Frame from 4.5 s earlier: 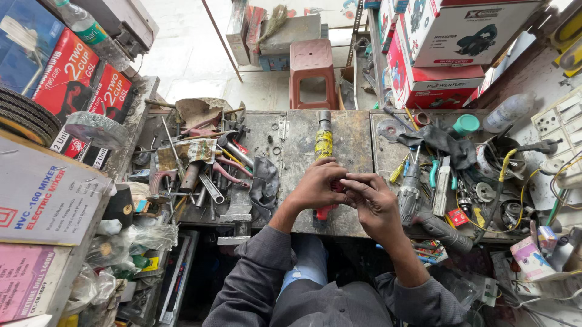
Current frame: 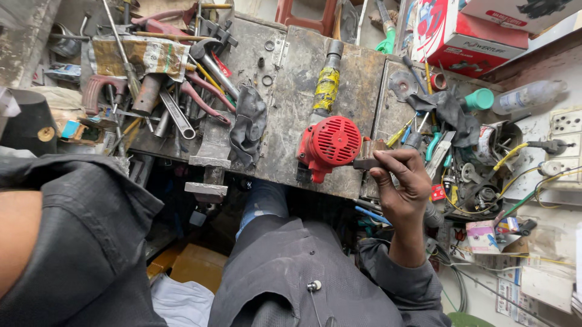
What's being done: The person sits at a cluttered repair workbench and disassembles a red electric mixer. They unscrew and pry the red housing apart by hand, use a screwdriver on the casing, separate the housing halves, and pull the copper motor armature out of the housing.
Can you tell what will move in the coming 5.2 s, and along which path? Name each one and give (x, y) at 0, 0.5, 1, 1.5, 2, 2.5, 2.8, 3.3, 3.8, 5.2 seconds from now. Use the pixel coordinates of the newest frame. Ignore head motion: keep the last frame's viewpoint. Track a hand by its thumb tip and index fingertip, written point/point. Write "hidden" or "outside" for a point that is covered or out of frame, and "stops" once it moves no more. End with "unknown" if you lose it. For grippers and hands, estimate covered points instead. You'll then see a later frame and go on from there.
right hand: (370, 168)/(377, 152) (376, 165)/(377, 149) (376, 163)/(383, 147) (374, 168)/(382, 145) (372, 169)/(383, 149) (370, 171)/(381, 149) (373, 176)/(379, 153) (373, 174)/(383, 148) (370, 176)/(379, 152) (381, 175)/(382, 155)

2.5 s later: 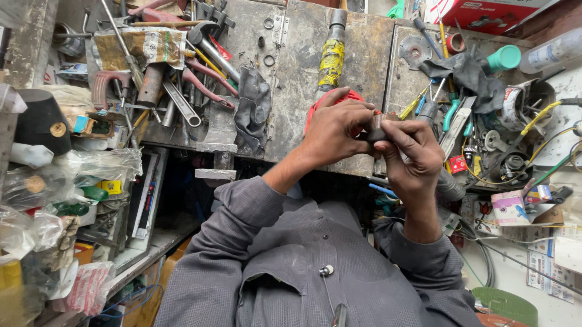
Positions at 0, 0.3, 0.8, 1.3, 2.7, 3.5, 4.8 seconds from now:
right hand: (374, 142)/(384, 117) (378, 147)/(382, 121) (378, 145)/(386, 116) (375, 147)/(382, 120) (386, 145)/(385, 123) (383, 143)/(382, 122) (377, 147)/(388, 119)

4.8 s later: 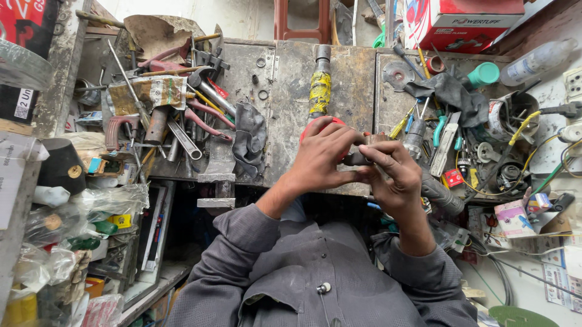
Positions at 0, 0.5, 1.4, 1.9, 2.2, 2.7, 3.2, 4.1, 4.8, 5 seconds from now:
black-handled screwdriver: (357, 159) (358, 158) (344, 146) (248, 150) (306, 178) (260, 145) (265, 123) (291, 139) (304, 140) (302, 132)
left hand: (362, 172)/(357, 144) (358, 173)/(356, 147) (368, 153)/(340, 146) (272, 146)/(261, 149) (314, 184)/(310, 176) (273, 138)/(269, 137) (274, 118)/(273, 118) (297, 150)/(291, 127) (294, 161)/(303, 145) (301, 149)/(299, 140)
right hand: (357, 168)/(362, 142) (362, 166)/(362, 141) (336, 167)/(341, 156) (357, 160)/(360, 155) (342, 190)/(343, 180) (336, 147)/(341, 133) (312, 127)/(309, 121) (317, 128)/(311, 123) stops

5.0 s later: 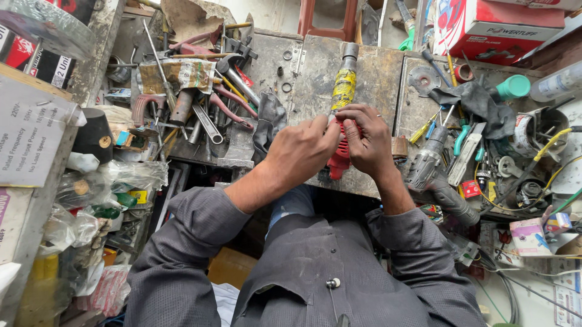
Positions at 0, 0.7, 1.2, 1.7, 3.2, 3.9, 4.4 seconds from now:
left hand: (328, 140)/(327, 131) (330, 145)/(331, 132) (328, 139)/(325, 134) (341, 140)/(323, 132) (339, 149)/(321, 134) (328, 152)/(342, 130) (339, 150)/(342, 131)

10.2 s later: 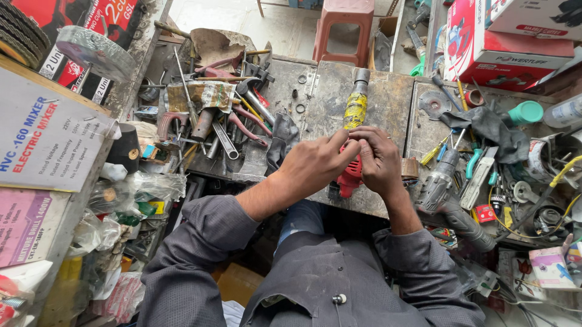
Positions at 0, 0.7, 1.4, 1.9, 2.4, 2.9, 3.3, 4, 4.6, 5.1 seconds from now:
left hand: (346, 160)/(353, 144) (350, 172)/(348, 155) (347, 160)/(339, 150) (354, 164)/(341, 154) (350, 169)/(344, 155) (358, 167)/(350, 153) (354, 159)/(339, 152) (352, 176)/(355, 153) (350, 169)/(348, 152) (349, 168)/(342, 153)

